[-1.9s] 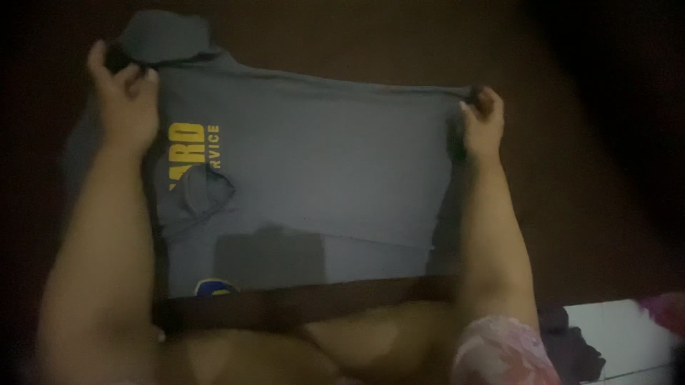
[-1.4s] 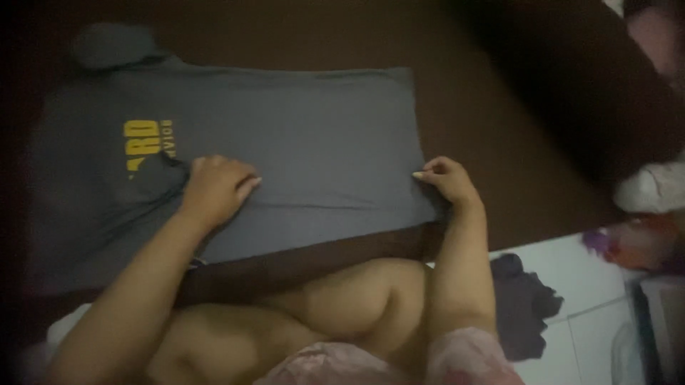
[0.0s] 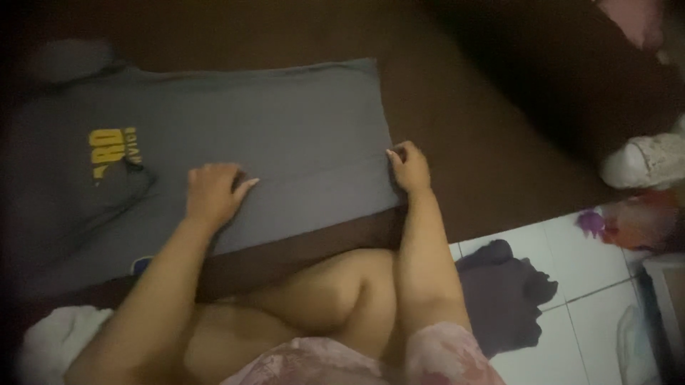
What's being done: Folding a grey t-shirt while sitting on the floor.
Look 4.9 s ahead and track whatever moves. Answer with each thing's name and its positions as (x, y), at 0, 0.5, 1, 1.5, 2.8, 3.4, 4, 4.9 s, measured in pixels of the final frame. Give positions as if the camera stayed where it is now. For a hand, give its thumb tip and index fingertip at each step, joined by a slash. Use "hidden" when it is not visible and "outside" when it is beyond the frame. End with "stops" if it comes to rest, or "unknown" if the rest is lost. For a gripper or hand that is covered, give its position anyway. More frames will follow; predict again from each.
grey t-shirt with yellow lettering: (193, 160) (233, 153) (262, 139) (263, 142) (277, 133) (285, 131) (267, 135) (265, 152)
left hand: (255, 183)/(239, 177) (104, 177)/(72, 165) (120, 195)/(98, 184) (88, 172)/(90, 172) (171, 123)/(166, 105) (124, 90)/(114, 93) (163, 127)/(164, 102) (89, 225)/(97, 220)
right hand: (388, 152)/(397, 148) (365, 155)/(372, 146) (217, 157)/(220, 150) (187, 139)/(199, 134) (229, 128)/(220, 113) (224, 119)/(226, 110) (160, 128)/(169, 124) (235, 190)/(249, 194)

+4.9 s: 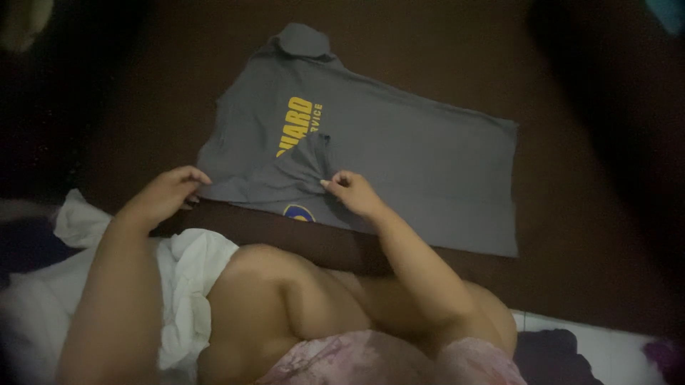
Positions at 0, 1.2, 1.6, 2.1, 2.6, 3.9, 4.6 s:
grey t-shirt with yellow lettering: (359, 155) (363, 154) (356, 142) (355, 135) (345, 143) (354, 137) (355, 152)
left hand: (200, 184)/(205, 181) (221, 167)/(210, 149) (332, 185)/(318, 146) (333, 195)/(320, 140) (298, 121)/(281, 95) (267, 44)/(251, 35) (233, 68)/(218, 41)
right hand: (324, 183)/(333, 189) (349, 179)/(346, 170) (335, 158)/(334, 144) (349, 150)/(350, 143) (443, 136)/(460, 124) (508, 91)/(515, 75) (526, 112)/(530, 118)

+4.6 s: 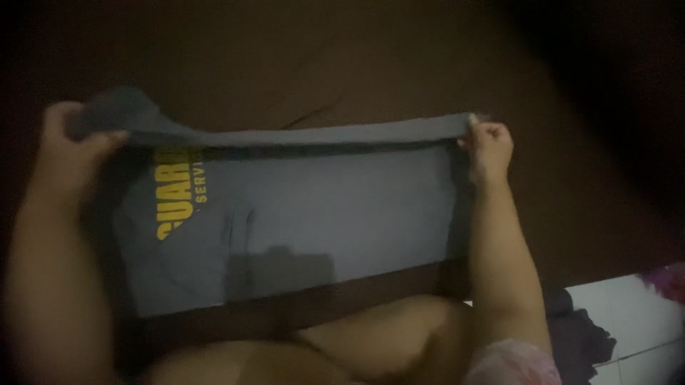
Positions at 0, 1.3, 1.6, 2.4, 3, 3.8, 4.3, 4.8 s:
grey t-shirt with yellow lettering: (287, 203) (273, 239) (283, 239) (287, 240) (288, 239) (258, 240) (249, 245) (242, 243)
left hand: (110, 134)/(83, 104) (148, 263)/(136, 256) (87, 223)/(64, 223) (52, 190)/(53, 180) (49, 190)/(35, 181) (280, 175)/(248, 145) (328, 195)/(302, 162) (330, 199)/(304, 163)
right hand: (472, 120)/(478, 126) (461, 211)/(464, 202) (453, 177)/(461, 174) (488, 159)/(480, 159) (491, 159)/(499, 155) (432, 211)/(450, 212) (439, 214)/(444, 197) (442, 178)/(450, 179)

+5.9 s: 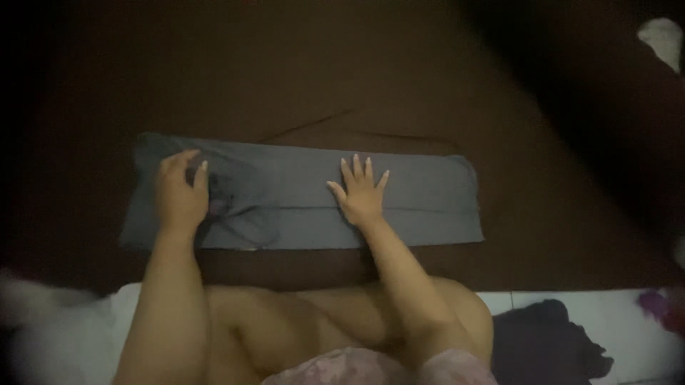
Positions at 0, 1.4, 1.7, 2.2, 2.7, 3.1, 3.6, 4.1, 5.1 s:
grey t-shirt with yellow lettering: (305, 198) (317, 196) (316, 195) (318, 197) (330, 196) (339, 193) (326, 194) (321, 196) (281, 207)
left hand: (206, 164)/(198, 150) (245, 200)/(216, 186) (221, 194)/(206, 182) (224, 210)/(221, 198) (202, 147)/(185, 148) (186, 128)/(183, 140) (165, 122)/(177, 124) (181, 130)/(168, 135) (282, 194)/(252, 161)
right hand: (329, 185)/(346, 159) (249, 220)/(244, 203) (251, 212)/(251, 205) (230, 242)/(241, 196) (232, 238)/(233, 229) (222, 247)/(226, 238) (294, 170)/(301, 168) (275, 196)/(294, 155) (400, 180)/(420, 159)

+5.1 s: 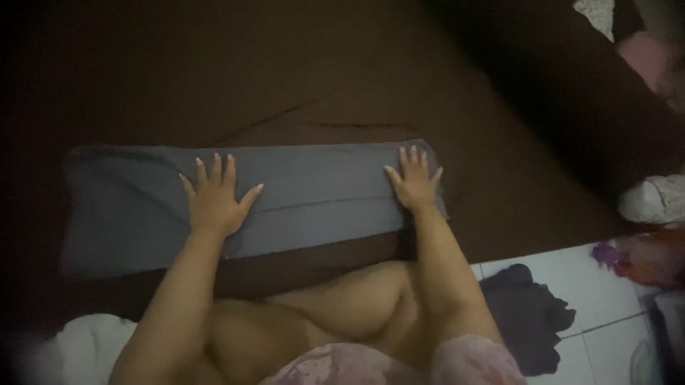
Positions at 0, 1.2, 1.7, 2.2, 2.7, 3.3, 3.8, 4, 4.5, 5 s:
grey t-shirt with yellow lettering: (262, 203) (231, 211) (224, 214) (230, 210) (226, 205) (230, 193) (240, 189) (241, 191) (237, 187) (234, 188)
left hand: (262, 190)/(228, 157) (366, 189)/(351, 167) (380, 165)/(372, 172) (348, 173)/(338, 134) (301, 182)/(292, 146) (231, 176)/(217, 127) (182, 194)/(167, 147) (175, 187)/(161, 136) (170, 208)/(112, 185) (173, 214)/(122, 186)
right hand: (384, 170)/(403, 147) (404, 170)/(408, 161) (378, 177)/(373, 156) (390, 159)/(393, 151) (365, 163)/(368, 152) (310, 194)/(322, 163) (306, 197)/(319, 165) (305, 198)/(318, 165) (325, 168)/(336, 158) (310, 164)/(317, 163)

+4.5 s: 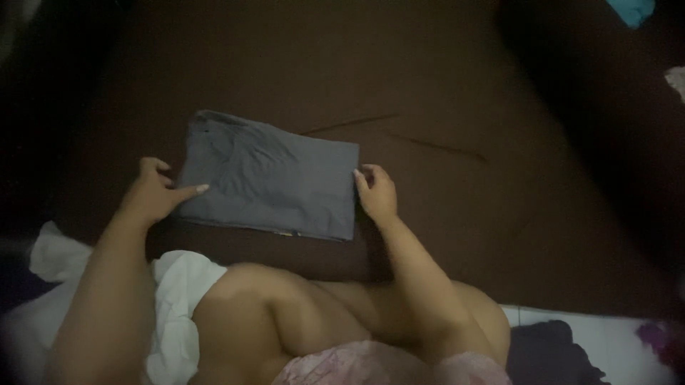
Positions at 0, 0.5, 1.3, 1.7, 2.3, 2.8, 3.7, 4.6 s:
grey t-shirt with yellow lettering: (270, 181) (266, 182) (347, 196) (349, 199) (350, 201) (349, 202) (350, 197) (344, 194)
left hand: (208, 193)/(160, 167) (209, 199)/(168, 168) (293, 227)/(276, 202) (295, 165)/(286, 164) (297, 157)/(286, 158) (280, 149)/(269, 135) (293, 154)/(280, 144) (337, 157)/(331, 156)
right hand: (355, 172)/(365, 164) (340, 166)/(346, 167) (414, 177)/(424, 177) (384, 185)/(384, 176) (282, 260)/(286, 244) (269, 259)/(275, 252) (415, 155)/(420, 153) (401, 157)/(402, 153)

